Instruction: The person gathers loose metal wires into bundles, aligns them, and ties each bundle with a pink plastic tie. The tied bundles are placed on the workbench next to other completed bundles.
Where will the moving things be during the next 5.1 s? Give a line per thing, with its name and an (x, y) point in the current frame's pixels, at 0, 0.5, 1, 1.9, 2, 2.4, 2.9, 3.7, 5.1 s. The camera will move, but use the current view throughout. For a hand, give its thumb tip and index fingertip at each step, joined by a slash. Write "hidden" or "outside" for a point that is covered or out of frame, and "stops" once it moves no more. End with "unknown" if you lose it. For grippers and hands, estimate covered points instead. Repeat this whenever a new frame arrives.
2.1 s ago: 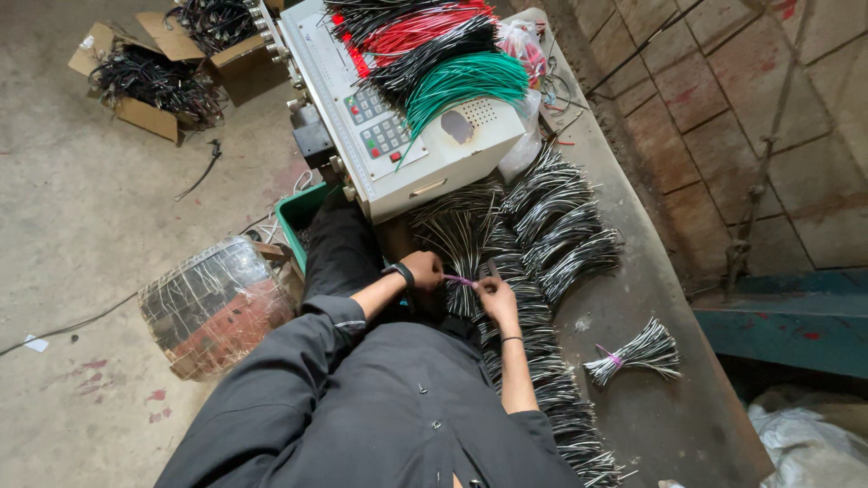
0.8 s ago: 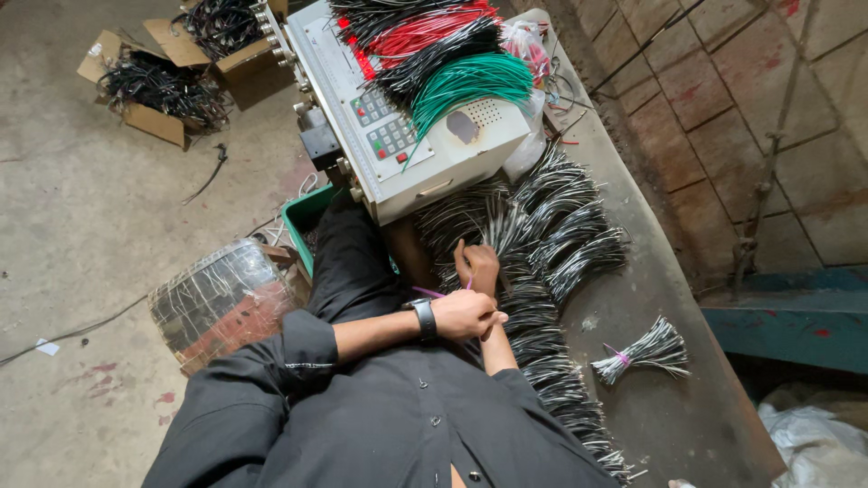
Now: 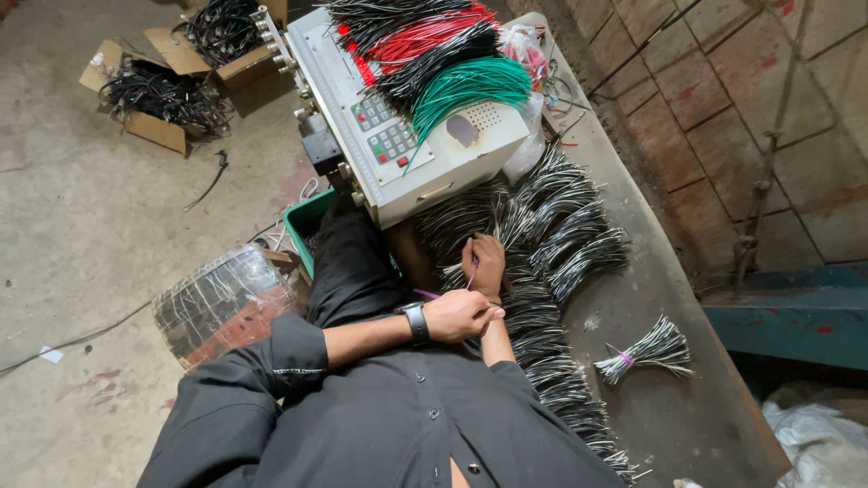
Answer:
bundle of black wires with pink tie: (499, 240) (472, 242) (477, 237) (473, 254) (477, 251) (489, 250) stops
pink plastic ribbon: (427, 293) (414, 287) (423, 281) (445, 266) (451, 266) (470, 266) (479, 269) (474, 269) (459, 268)
small metal snips: (508, 280) (508, 280) (508, 280) (508, 280) (508, 280) (508, 280) (508, 280) (515, 281) (467, 296)
left hand: (503, 313)/(484, 323) (484, 312)/(463, 325) (468, 308)/(472, 271) (542, 350)/(591, 339) (516, 356)/(558, 340) (471, 315)/(472, 297) (449, 298)/(453, 295) (452, 289)/(454, 292) (454, 266)/(457, 271)
right hand: (468, 240)/(471, 238) (451, 246)/(460, 226) (458, 266)/(477, 240) (459, 263)/(479, 247) (464, 263)/(485, 248) (483, 259)/(500, 251) (540, 283)/(558, 277) (520, 276)/(529, 277) (465, 290)/(463, 294)

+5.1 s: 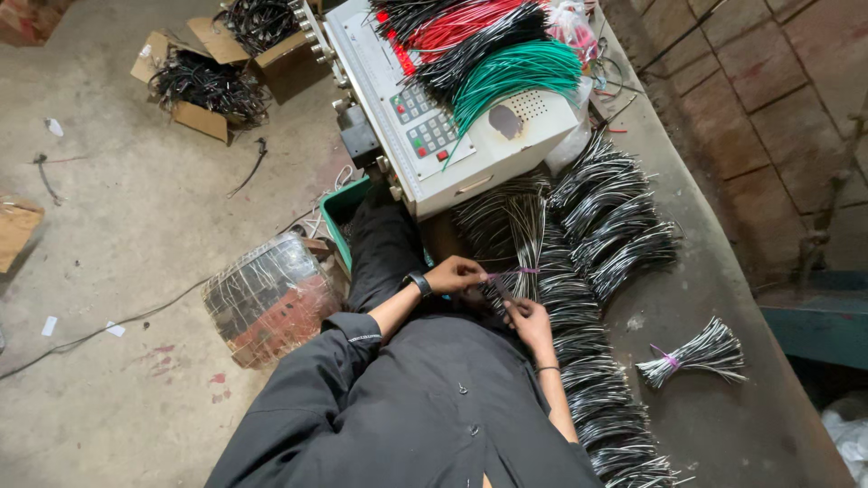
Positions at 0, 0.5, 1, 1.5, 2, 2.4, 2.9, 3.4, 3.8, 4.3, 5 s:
bundle of black wires with pink tie: (528, 252) (528, 252) (528, 252) (528, 252) (528, 252) (528, 252) (528, 252) (525, 247) (527, 246) (538, 247) (693, 340)
pink plastic ribbon: (496, 275) (499, 282) (493, 262) (480, 384) (523, 430) (541, 469) (503, 432) (496, 431) stops
small metal snips: (503, 301) (515, 270) (632, 287) (564, 269) (559, 276) (557, 276) (549, 280) (545, 274) hidden hidden (547, 282)
left hand: (493, 276)/(495, 280) (492, 292)/(493, 295) (488, 267)/(497, 264) (435, 304)/(462, 319) (455, 358)/(478, 379) (456, 401)/(477, 444) (425, 381)/(474, 358) (420, 276)/(401, 241) (419, 278)/(405, 248) (431, 282)/(419, 253) (444, 285)/(432, 257)
right hand: (503, 299)/(500, 303) (516, 275)/(508, 275) (630, 294)/(624, 291) (560, 273)/(556, 269) (554, 284)/(555, 279) (548, 281)/(556, 277) (541, 288)/(552, 287) (514, 272)/(530, 280) (515, 267)/(538, 259) (531, 270)/(530, 269) (690, 345)/(715, 362)

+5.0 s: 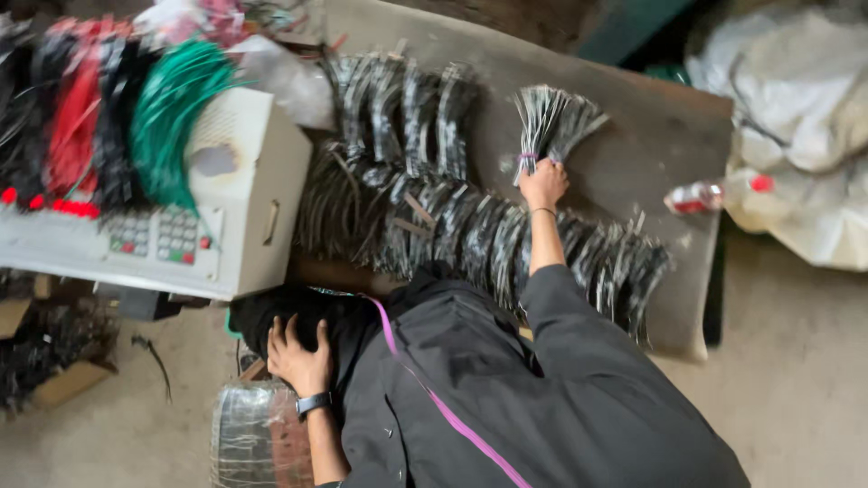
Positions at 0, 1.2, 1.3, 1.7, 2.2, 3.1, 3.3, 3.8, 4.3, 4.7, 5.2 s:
bundle of black wires with pink tie: (534, 138) (514, 139) stops
bundle of loose black wires: (454, 122) (454, 122) (455, 116) (452, 107) (451, 105) (453, 103) (455, 102) (455, 96) (454, 98) (465, 104) (418, 122)
left hand: (322, 323)/(292, 316) (322, 319)/(294, 312) (316, 320)/(288, 312) (295, 324)/(267, 319) (290, 321)/(261, 316) (284, 320)/(257, 315) (286, 322)/(259, 317) (287, 322)/(259, 318) (288, 324)/(259, 321) (285, 325)/(258, 323) (292, 299)/(295, 283)
right hand: (520, 157)/(546, 149) (429, 135)/(459, 135) (419, 145)/(447, 142) (408, 158)/(439, 141) (404, 153)/(441, 136) (409, 158)/(443, 138) (417, 162)/(450, 137) (431, 160)/(445, 148) (430, 168)/(445, 152) (426, 160)/(427, 163) (396, 201)/(395, 198)

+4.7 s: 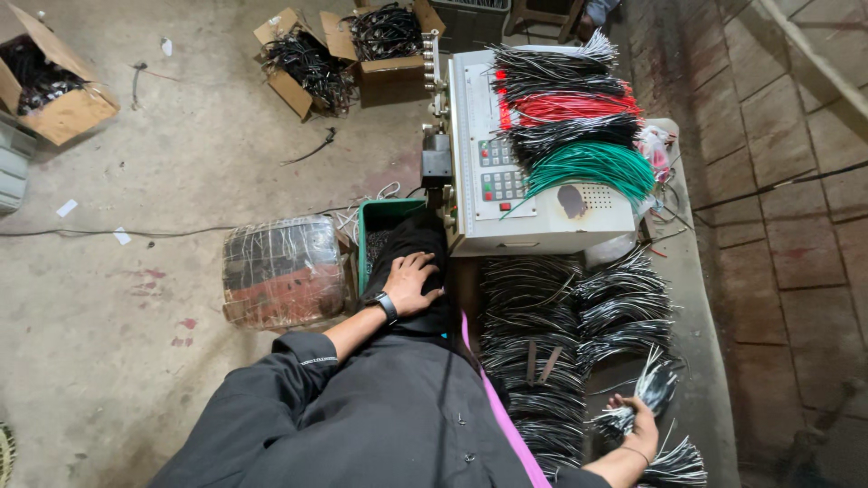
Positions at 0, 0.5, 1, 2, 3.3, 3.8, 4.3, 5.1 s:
bundle of loose black wires: (647, 393) (623, 354) (505, 281) (530, 212) (583, 189) (573, 196) (645, 145) (611, 171)
left hand: (439, 294)/(435, 269) (495, 312)/(500, 305) (543, 298)/(549, 297) (581, 230)/(555, 228) (598, 230)/(624, 200) (619, 199)/(598, 201) (705, 172)/(699, 151) (659, 192)/(626, 179)
right hand: (620, 388)/(615, 387) (601, 383)/(599, 379) (482, 343)/(482, 316) (522, 306)/(540, 256) (536, 266)/(536, 253) (517, 274)/(520, 266) (590, 177)/(607, 159) (543, 238)/(547, 221)

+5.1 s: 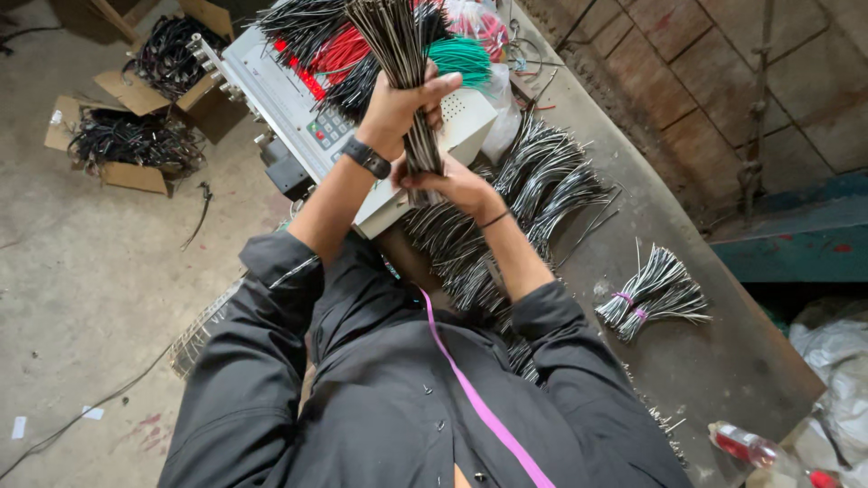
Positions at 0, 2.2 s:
bundle of loose black wires: (410, 88) (320, 368)
left hand: (456, 84)/(425, 89) (350, 360)/(340, 366)
right hand: (401, 184)/(397, 166) (339, 332)/(340, 329)

